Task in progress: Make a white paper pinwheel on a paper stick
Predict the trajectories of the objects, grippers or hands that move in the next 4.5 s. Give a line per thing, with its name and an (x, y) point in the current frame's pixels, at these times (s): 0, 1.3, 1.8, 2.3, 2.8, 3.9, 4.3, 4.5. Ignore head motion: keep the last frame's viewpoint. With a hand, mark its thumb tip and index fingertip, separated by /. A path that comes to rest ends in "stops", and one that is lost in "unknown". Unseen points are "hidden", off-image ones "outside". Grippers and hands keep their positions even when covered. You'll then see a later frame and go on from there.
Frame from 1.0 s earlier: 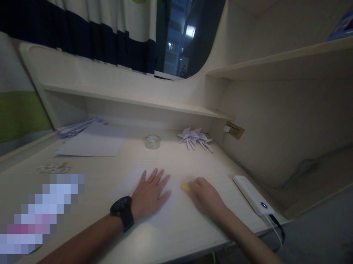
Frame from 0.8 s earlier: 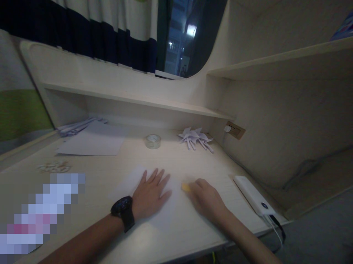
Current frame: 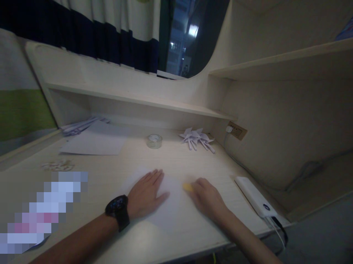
yellow utility knife: (188, 188) (187, 188) (188, 189) (207, 185) (205, 184) (211, 179) (203, 178) (203, 178)
white paper sheet: (155, 197) (154, 198) (154, 197) (153, 197) (147, 194) (153, 205) (158, 179) (160, 178)
right hand: (192, 191)/(193, 192) (191, 192)/(192, 194) (190, 193)/(192, 195) (210, 188)/(211, 190) (208, 189)/(209, 189) (215, 179)/(210, 177) (203, 183)/(200, 178) (205, 182)/(204, 183)

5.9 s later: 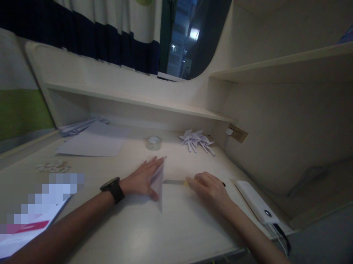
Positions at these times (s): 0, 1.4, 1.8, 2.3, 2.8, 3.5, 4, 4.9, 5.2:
yellow utility knife: (190, 183) (188, 187) (182, 188) (180, 194) (181, 195) (179, 197) (178, 196) (179, 197) (185, 202)
white paper sheet: (154, 183) (157, 187) (152, 188) (149, 188) (148, 188) (147, 189) stops
left hand: (158, 197)/(164, 158) (160, 188)/(163, 171) (166, 190)/(173, 179) (165, 190)/(169, 176) unknown
right hand: (196, 185)/(187, 180) (194, 194)/(188, 190) (187, 192)/(180, 189) (188, 199)/(179, 195) (185, 197)/(177, 194) (185, 200)/(177, 197) (184, 198)/(175, 196) (183, 199)/(175, 197) (187, 203)/(180, 200)

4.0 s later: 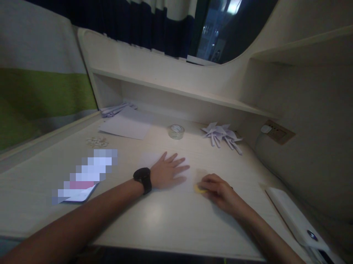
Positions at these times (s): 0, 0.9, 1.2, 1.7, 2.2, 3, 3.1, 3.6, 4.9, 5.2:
yellow utility knife: (200, 188) (201, 190) (207, 196) (219, 172) (202, 159) (204, 158) (204, 158) (204, 171) (193, 194) (191, 195)
right hand: (206, 192)/(196, 187) (205, 193)/(197, 188) (209, 197)/(201, 192) (209, 169)/(209, 173) (192, 155)/(194, 153) (193, 156)/(193, 156) (194, 154)/(195, 155) (208, 179)/(201, 169) (200, 197)/(197, 194) (197, 198)/(195, 195)

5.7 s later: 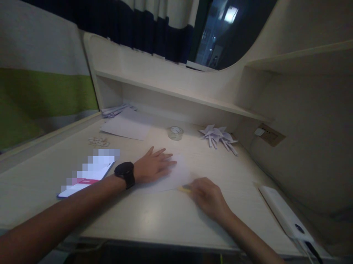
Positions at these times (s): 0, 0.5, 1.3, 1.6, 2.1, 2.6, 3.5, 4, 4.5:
yellow utility knife: (186, 189) (186, 188) (186, 189) (187, 189) (187, 192) (187, 193) (185, 194) (182, 202) (219, 176)
white paper sheet: (164, 175) (165, 175) (163, 176) (160, 181) (160, 182) (160, 182) (159, 181) (158, 182) (160, 173)
left hand: (170, 172)/(177, 163) (168, 178)/(176, 167) (168, 179)/(175, 168) (169, 179)/(177, 169) (169, 179)/(177, 170) (169, 179)/(177, 170) (169, 180)/(177, 170) (169, 179)/(176, 169) (170, 175)/(170, 164)
right hand: (194, 193)/(191, 192) (192, 189)/(191, 191) (193, 189)/(193, 192) (195, 188)/(194, 193) (196, 192)/(198, 195) (197, 193)/(200, 197) (196, 195)/(201, 198) (193, 202)/(198, 206) (222, 179)/(222, 175)

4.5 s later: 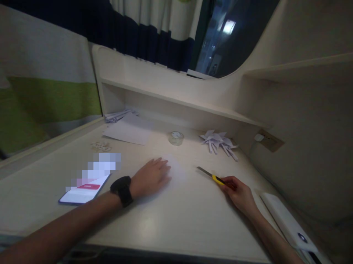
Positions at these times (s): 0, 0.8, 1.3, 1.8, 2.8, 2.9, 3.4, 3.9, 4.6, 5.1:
yellow utility knife: (220, 181) (235, 182) (242, 188) stops
white paper sheet: (161, 177) (163, 182) (168, 177) (174, 176) (193, 174) (194, 177) (197, 180) (196, 175) (195, 153) (185, 170)
white paper sheet: hidden hidden hidden hidden (157, 160) (153, 158) (152, 152) (150, 146) stops
left hand: (170, 180)/(171, 169) (169, 196)/(175, 184) (181, 184)/(179, 175) (173, 163)/(170, 151) (146, 150)/(148, 144) (142, 149)/(144, 140) unknown
right hand: (222, 184)/(223, 181) (238, 185)/(232, 178) (185, 163)/(185, 159) (182, 163)/(184, 161) (213, 166)/(210, 165) (213, 166)/(210, 167) (214, 163)/(212, 164) (215, 158)/(213, 158) (220, 141)/(221, 136) (194, 166)/(193, 162)

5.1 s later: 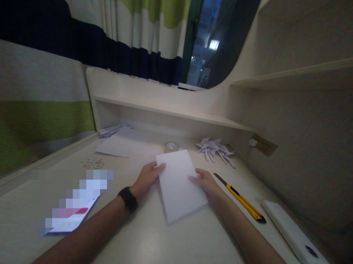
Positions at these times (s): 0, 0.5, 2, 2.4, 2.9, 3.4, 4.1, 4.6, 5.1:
white paper sheet: (180, 183) (182, 189) (186, 197) (176, 190) (168, 194) (180, 197) (184, 199) (182, 200) (183, 204)
left hand: (167, 165)/(168, 166) (162, 170)/(160, 175) (160, 172)/(160, 167) (160, 162)/(161, 169) (165, 169)/(163, 174) (175, 179)/(173, 176) (176, 183)/(180, 177) (176, 182)/(180, 178) (177, 185)/(181, 181)
right hand: (189, 178)/(189, 174) (193, 184)/(190, 181) (197, 186)/(190, 178) (187, 180)/(182, 172) (180, 194)/(175, 175) (182, 181)/(186, 170) (185, 182)/(186, 174) (185, 181)/(187, 173) (192, 172)/(191, 173)

